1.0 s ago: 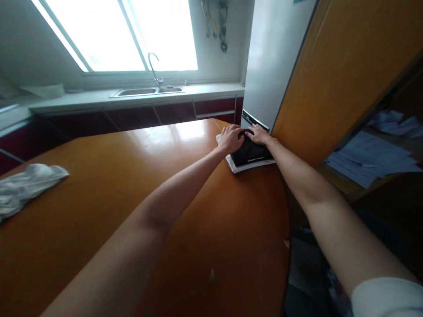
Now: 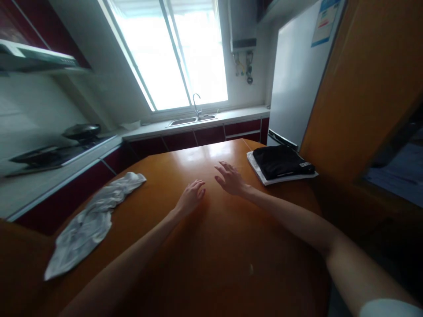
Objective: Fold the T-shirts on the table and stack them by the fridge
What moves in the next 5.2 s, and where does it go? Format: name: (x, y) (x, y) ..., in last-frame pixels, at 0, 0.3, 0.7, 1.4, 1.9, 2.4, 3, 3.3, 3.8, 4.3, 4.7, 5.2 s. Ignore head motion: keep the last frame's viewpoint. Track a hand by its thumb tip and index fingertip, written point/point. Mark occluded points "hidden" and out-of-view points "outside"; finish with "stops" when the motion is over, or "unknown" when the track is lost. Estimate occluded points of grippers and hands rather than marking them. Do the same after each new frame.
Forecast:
white T-shirt: (96, 216) (96, 216) (96, 216) (96, 216) (107, 217) (134, 204) (188, 209) (192, 218) (180, 221) (176, 231) stops
left hand: (204, 188)/(207, 182) (189, 202)/(190, 194) (191, 204)/(192, 196) (170, 198)/(171, 193) (141, 206)/(140, 203) (164, 195)/(167, 189) (186, 201)/(191, 200) (186, 202)/(189, 197) (148, 198)/(154, 192) (182, 200)/(183, 193) (177, 201)/(183, 196) (160, 189)/(162, 185)
right hand: (215, 177)/(214, 166) (201, 194)/(206, 184) (205, 195)/(208, 186) (209, 194)/(210, 187) (209, 195)/(210, 187) (209, 194)/(209, 187) (214, 183)/(212, 179) (209, 191)/(200, 188) (209, 194)/(207, 194) (203, 201)/(202, 201) (213, 194)/(204, 193) (209, 196)/(205, 194)

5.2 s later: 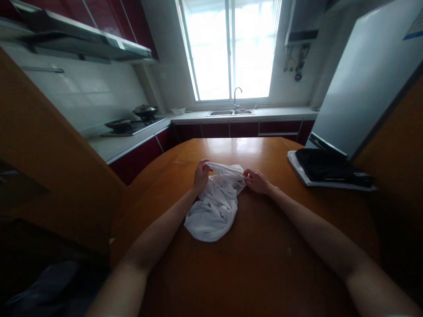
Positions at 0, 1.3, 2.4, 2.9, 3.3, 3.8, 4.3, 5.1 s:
white T-shirt: (215, 202) (217, 205) (228, 177) (225, 166) (219, 164) (225, 205) (222, 114) (225, 173)
left hand: (209, 163)/(210, 161) (230, 184)/(234, 162) (215, 183)/(218, 169) (222, 189)/(220, 174) (197, 179)/(197, 182) (171, 213)/(173, 209) (179, 99)/(182, 96) (186, 199)/(192, 184)
right hand: (247, 180)/(244, 177) (246, 175)/(241, 166) (266, 165)/(264, 165) (259, 171)/(255, 171) (257, 172)/(254, 172) (280, 201)/(273, 197) (277, 90)/(274, 89) (274, 190)/(260, 187)

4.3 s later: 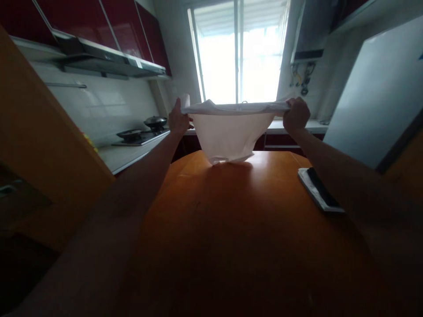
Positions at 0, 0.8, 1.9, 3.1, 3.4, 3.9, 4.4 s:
white T-shirt: (231, 130) (232, 192) (235, 194) (235, 198) (234, 200) stops
left hand: (189, 115)/(192, 111) (190, 219)/(197, 202) (202, 224)/(204, 214) (218, 237)/(223, 217) (209, 217)/(209, 204) (182, 202)/(186, 196) (176, 203)/(170, 207)
right hand: (288, 107)/(285, 106) (286, 213)/(270, 209) (260, 241)/(257, 235) (256, 239)/(250, 217) (263, 220)/(259, 205) (284, 205)/(281, 195) (283, 203)/(281, 193)

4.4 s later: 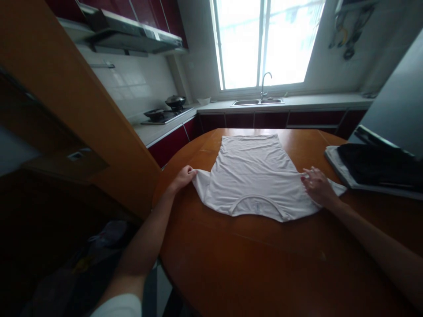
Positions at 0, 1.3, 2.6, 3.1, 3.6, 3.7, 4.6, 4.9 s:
white T-shirt: (254, 174) (254, 174) (251, 172) (252, 172) (254, 173) (254, 172) (255, 183) (256, 195)
left hand: (200, 171)/(194, 174) (208, 177)/(207, 175) (214, 178)/(212, 170) (213, 178)/(214, 172) (209, 181)/(211, 173) (211, 184)/(212, 175) (211, 207)/(216, 193) (204, 225)/(212, 207)
right hand: (303, 178)/(301, 169) (303, 176)/(300, 173) (302, 179)/(301, 171) (295, 182)/(290, 174) (297, 184)/(293, 173) (300, 184)/(295, 174) (304, 208)/(300, 193) (319, 235)/(311, 212)

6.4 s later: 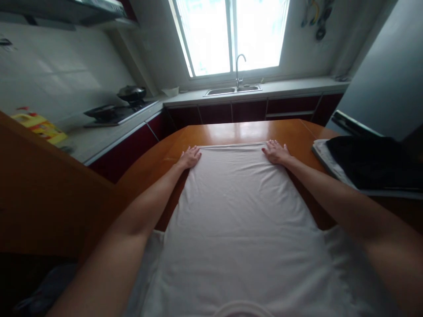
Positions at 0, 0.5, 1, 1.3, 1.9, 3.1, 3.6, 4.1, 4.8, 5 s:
white T-shirt: (238, 220) (239, 222) (240, 220) (240, 212) (237, 209) (243, 218) (243, 218) (242, 216) (241, 224) (240, 235)
left hand: (201, 154)/(199, 148) (211, 152)/(209, 146) (219, 153)/(216, 147) (218, 145)/(215, 140) (192, 180)/(190, 170) (212, 274)/(211, 260) (188, 228)/(183, 229) (145, 238)/(140, 233) (146, 243)/(141, 234) (150, 247)/(154, 226)
right hand: (262, 148)/(266, 143) (260, 146)/(264, 140) (254, 146)/(259, 141) (253, 139)/(258, 134) (274, 176)/(275, 163) (253, 254)/(237, 228) (252, 249)/(237, 228) (252, 246)/(242, 232) (250, 248)/(242, 237) (250, 248)/(242, 237)

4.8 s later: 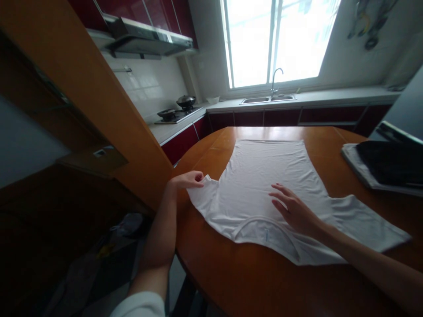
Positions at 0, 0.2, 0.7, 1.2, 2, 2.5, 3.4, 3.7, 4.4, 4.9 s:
left hand: (205, 188)/(201, 183) (213, 183)/(211, 178) (235, 186)/(238, 179) (233, 178)/(237, 179) (240, 189)/(240, 178) (230, 179)/(232, 179) (223, 180)/(220, 182) (224, 181)/(221, 182) (221, 176)/(222, 177) (223, 178)/(225, 175)
right hand: (273, 201)/(267, 197) (273, 202)/(267, 198) (273, 202)/(267, 198) (273, 203)/(267, 198) (273, 202)/(267, 198) (273, 203)/(267, 199) (247, 219)/(238, 211) (246, 222)/(239, 215) (230, 196)/(230, 183) (233, 193)/(230, 184)

